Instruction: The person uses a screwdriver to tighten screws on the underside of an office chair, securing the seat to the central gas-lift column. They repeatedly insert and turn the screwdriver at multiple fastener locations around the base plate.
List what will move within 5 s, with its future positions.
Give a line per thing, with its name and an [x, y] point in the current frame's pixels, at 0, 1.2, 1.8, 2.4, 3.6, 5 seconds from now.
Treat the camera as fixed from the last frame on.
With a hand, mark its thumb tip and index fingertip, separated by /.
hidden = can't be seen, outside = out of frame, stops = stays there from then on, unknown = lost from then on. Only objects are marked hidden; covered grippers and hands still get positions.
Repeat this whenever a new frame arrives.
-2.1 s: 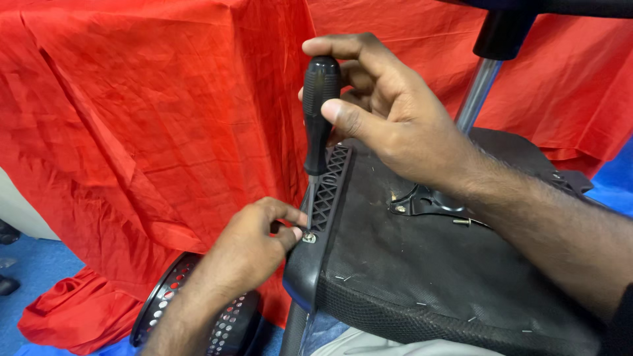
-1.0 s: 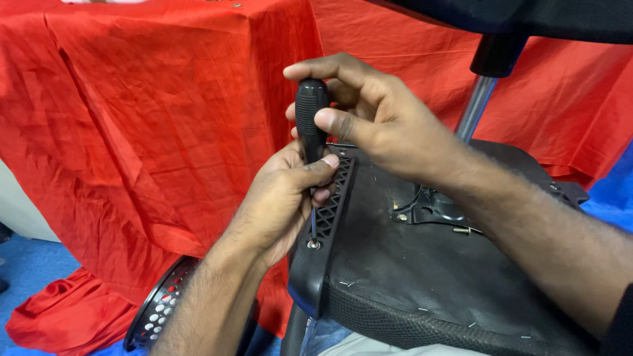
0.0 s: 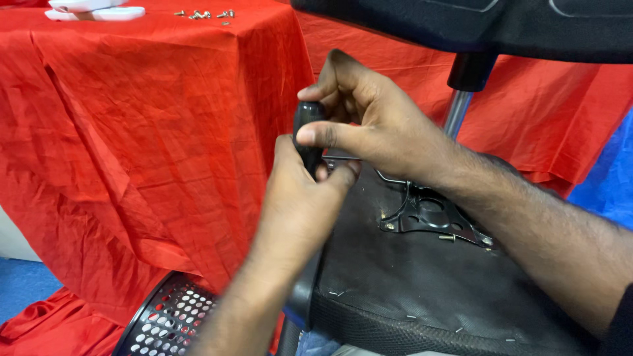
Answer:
black-handled screwdriver: [310, 153] [320, 157] [325, 161] [305, 169] [301, 160] [305, 172]
left hand: [345, 158]/[316, 149] [350, 160]/[345, 160] [353, 167]/[332, 160] [359, 175]/[351, 190] [327, 159]/[334, 170] [334, 165]/[331, 147]
right hand: [311, 141]/[314, 110] [320, 139]/[302, 97] [324, 145]/[323, 111] [299, 161]/[304, 126] [293, 148]/[307, 122] [318, 152]/[296, 124]

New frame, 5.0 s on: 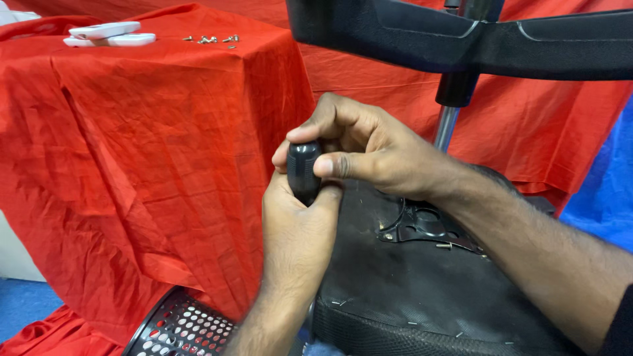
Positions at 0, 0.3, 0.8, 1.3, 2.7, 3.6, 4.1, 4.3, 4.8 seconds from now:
black-handled screwdriver: [305, 185] [301, 178] [310, 174] [314, 180] [295, 179] [300, 173] [295, 171] [295, 170] [302, 175]
left hand: [331, 178]/[327, 161] [347, 183]/[347, 186] [336, 166]/[341, 171] [342, 177]/[346, 180] [320, 169]/[324, 175] [326, 183]/[319, 177] [334, 178]/[330, 182] [327, 174]/[325, 170] [340, 174]/[339, 179]
right hand: [317, 166]/[297, 142] [299, 172]/[303, 141] [323, 155]/[309, 126] [308, 169]/[317, 142] [307, 170]/[292, 139] [307, 157]/[288, 127] [300, 159]/[288, 123] [308, 151]/[293, 124] [313, 158]/[306, 133]

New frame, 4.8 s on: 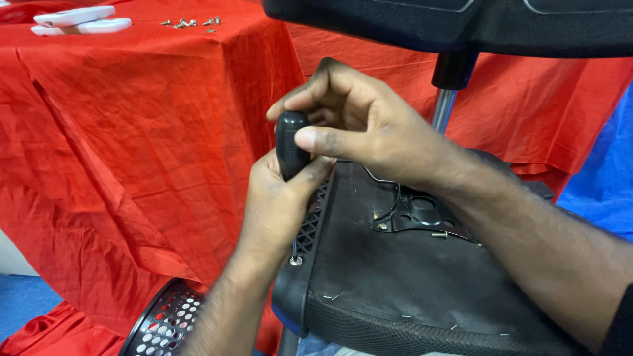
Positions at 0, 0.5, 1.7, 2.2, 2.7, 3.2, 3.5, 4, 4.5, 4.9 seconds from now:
black-handled screwdriver: [293, 158] [299, 164] [295, 165] [303, 157] [298, 158] [284, 155] [285, 161] [271, 160] [260, 163] [273, 152]
left hand: [336, 157]/[336, 162] [324, 159]/[307, 166] [327, 153]/[332, 145] [326, 156]/[304, 155] [331, 163]/[332, 142] [310, 154]/[298, 155] [310, 150]/[301, 158] [307, 157]/[303, 142] [289, 170]/[280, 148] [310, 171]/[302, 166]
right hand: [304, 139]/[296, 111] [298, 147]/[299, 111] [303, 151]/[267, 88] [315, 139]/[297, 97] [292, 166]/[290, 118] [289, 145]/[276, 111] [290, 159]/[287, 125] [286, 151]/[275, 124] [263, 161]/[252, 132] [259, 147]/[269, 110]

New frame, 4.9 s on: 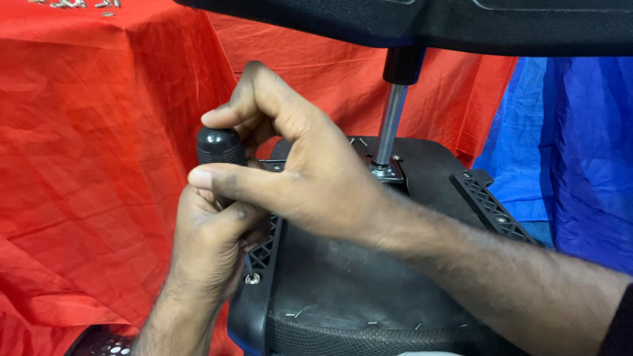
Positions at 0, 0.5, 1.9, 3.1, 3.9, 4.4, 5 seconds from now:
black-handled screwdriver: [225, 178] [234, 184] [248, 177] [283, 156] [456, 144] [405, 132] [399, 138]
silver screw with washer: [252, 279] hidden [258, 278] [265, 277] stops
left hand: [270, 193]/[260, 188] [280, 174]/[255, 176] [281, 181]/[279, 181] [258, 180]/[275, 141] [361, 107]/[358, 100] [371, 139]/[369, 132] [367, 141]/[363, 134]
right hand: [205, 177]/[214, 131] [221, 167]/[239, 138] [242, 161]/[256, 121] [308, 133]/[295, 71] [420, 122]/[419, 120] [390, 142]/[380, 130] [387, 149]/[378, 135]

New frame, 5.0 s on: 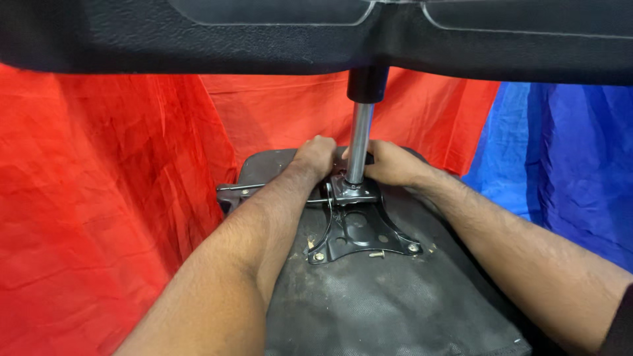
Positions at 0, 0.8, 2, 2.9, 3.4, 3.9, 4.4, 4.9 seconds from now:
black-handled screwdriver: [369, 158] [375, 161] [376, 222] [389, 178] [402, 172] [395, 193] [387, 202] [314, 150]
silver screw: hidden [331, 137] hidden [360, 176] [365, 180] [359, 178] [317, 173] [225, 178]
silver screw: hidden hidden hidden [367, 186] [382, 177] [379, 200] [376, 259] [376, 259]
left hand: [337, 160]/[333, 152] [318, 129]/[322, 132] [354, 222]/[357, 221] [361, 184]/[355, 162] [370, 186]/[371, 150] [359, 183]/[370, 149] [318, 168]/[310, 136] [240, 186]/[223, 147]
right hand: [357, 171]/[347, 156] [360, 171]/[350, 157] [366, 247]/[360, 229] [363, 194]/[367, 192] [373, 188]/[378, 178] [368, 215]/[374, 203] [363, 234]/[364, 222] [314, 137]/[304, 95]

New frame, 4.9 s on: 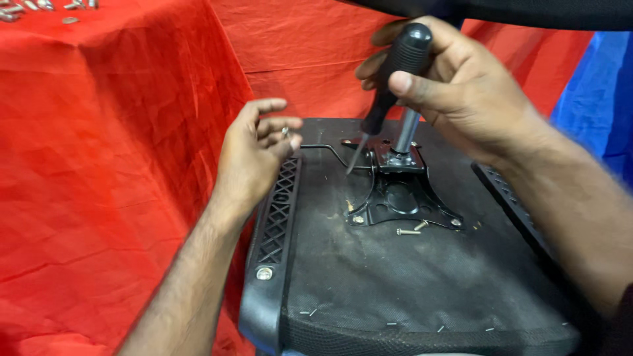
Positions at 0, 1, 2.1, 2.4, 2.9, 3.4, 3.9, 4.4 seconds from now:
black-handled screwdriver: [388, 96] [324, 125] [300, 132] [300, 126] [316, 122] [335, 98] [332, 97] [315, 104]
silver screw: [287, 133] [272, 180] [267, 179] [270, 175] [275, 173] [278, 174] [287, 183] [282, 189]
left hand: [301, 140]/[287, 103] [275, 183]/[270, 169] [270, 179]/[267, 170] [274, 175]/[270, 168] [279, 174]/[276, 162] [282, 178]/[270, 154] [280, 185]/[278, 153] [276, 191]/[273, 159]
right hand: [393, 81]/[382, 42] [326, 106]/[325, 82] [296, 119]/[290, 78] [296, 121]/[289, 76] [313, 114]/[318, 72] [350, 71]/[355, 62] [340, 78]/[351, 43] [312, 98]/[326, 45]

